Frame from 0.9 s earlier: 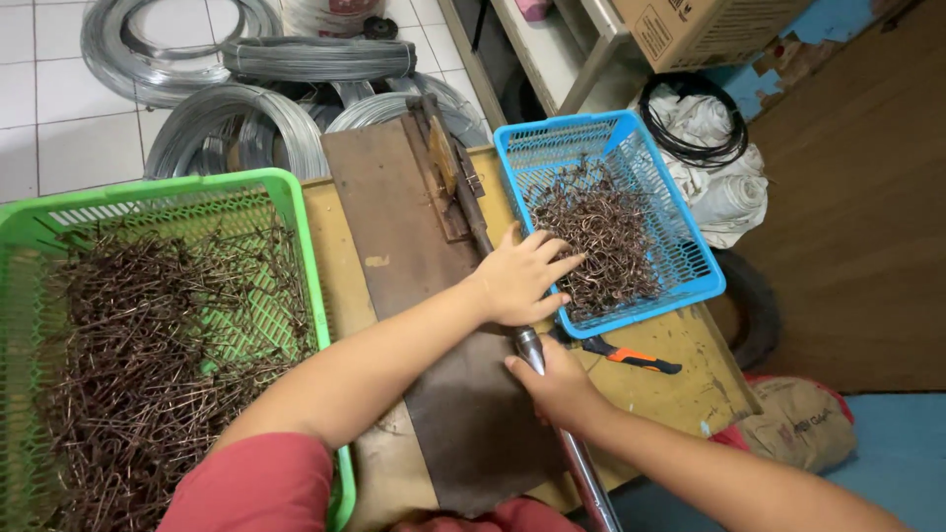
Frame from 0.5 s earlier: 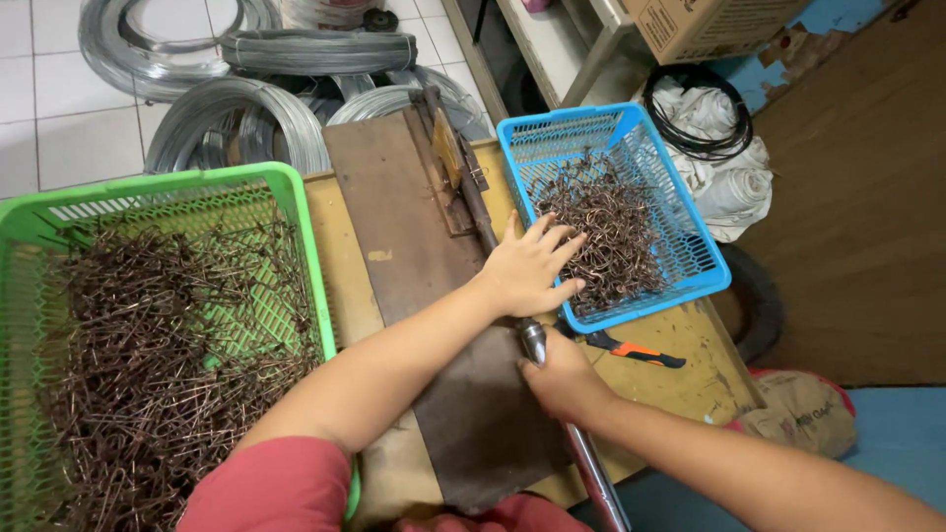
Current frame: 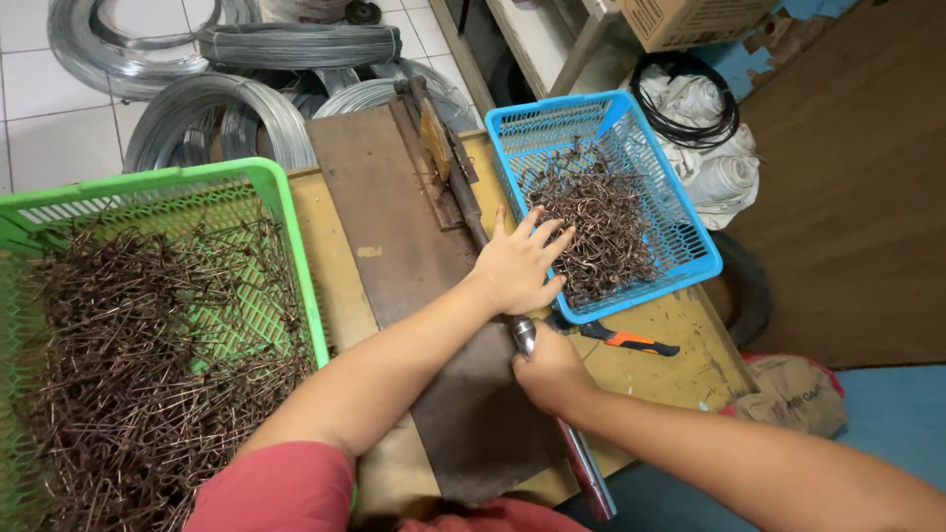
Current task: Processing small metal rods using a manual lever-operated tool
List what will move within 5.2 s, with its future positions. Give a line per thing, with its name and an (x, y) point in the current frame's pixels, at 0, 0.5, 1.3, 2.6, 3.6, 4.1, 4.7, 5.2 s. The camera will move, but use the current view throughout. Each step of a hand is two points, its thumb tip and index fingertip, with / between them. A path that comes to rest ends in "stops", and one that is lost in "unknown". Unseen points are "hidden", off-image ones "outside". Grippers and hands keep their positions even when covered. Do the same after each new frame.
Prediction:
steel lever handle: (520, 328) (522, 330) (518, 331) (548, 303) (517, 334) stops
small copper-colored rod: hidden hidden hidden (432, 191) (430, 198) (543, 227) hidden hidden
left hand: (562, 281)/(571, 233) (565, 282)/(576, 232) (424, 184)/(384, 167) (426, 196)/(429, 191) (437, 184)/(430, 180) (554, 230)/(557, 208) (456, 253)/(450, 253) (281, 320)/(246, 287)
right hand: (519, 353)/(522, 345) (513, 350)/(517, 345) (515, 352)/(518, 344) (538, 329)/(542, 281) (503, 350)/(510, 327) (491, 355)/(502, 331) (499, 358)/(501, 341) (498, 350)/(499, 340)

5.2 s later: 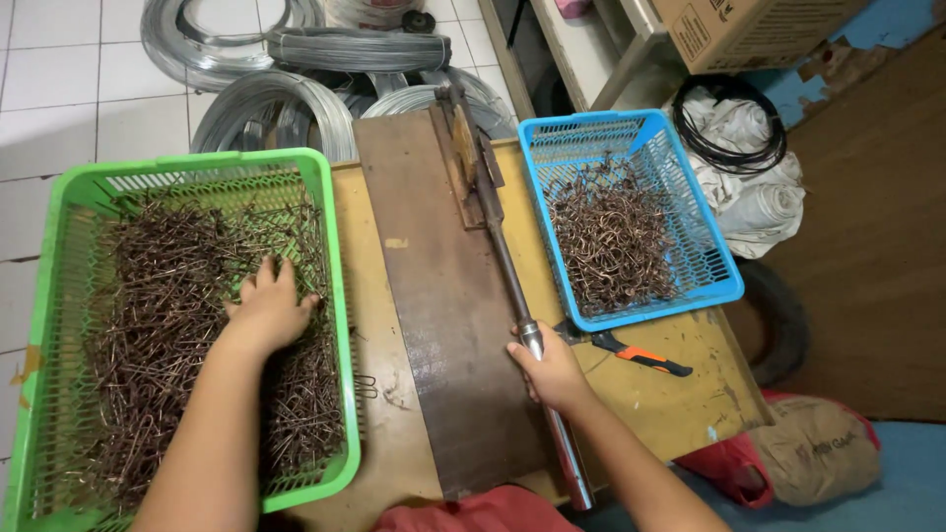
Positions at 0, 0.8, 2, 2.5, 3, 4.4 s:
steel lever handle: (528, 331) (530, 329) (532, 329) (565, 280) (570, 265) (551, 318)
small copper-colored rod: hidden hidden (288, 273) (390, 214) (450, 177) (461, 177)
left hand: (314, 297)/(286, 264) (316, 312)/(303, 298) (288, 260)/(290, 249) (383, 223)/(381, 217) (451, 181)/(447, 176) (454, 183)/(456, 183)
right hand: (512, 348)/(514, 339) (513, 347)/(514, 339) (514, 346)/(529, 318) (552, 308)/(557, 265) (559, 293)/(562, 249) (536, 336)/(544, 309)

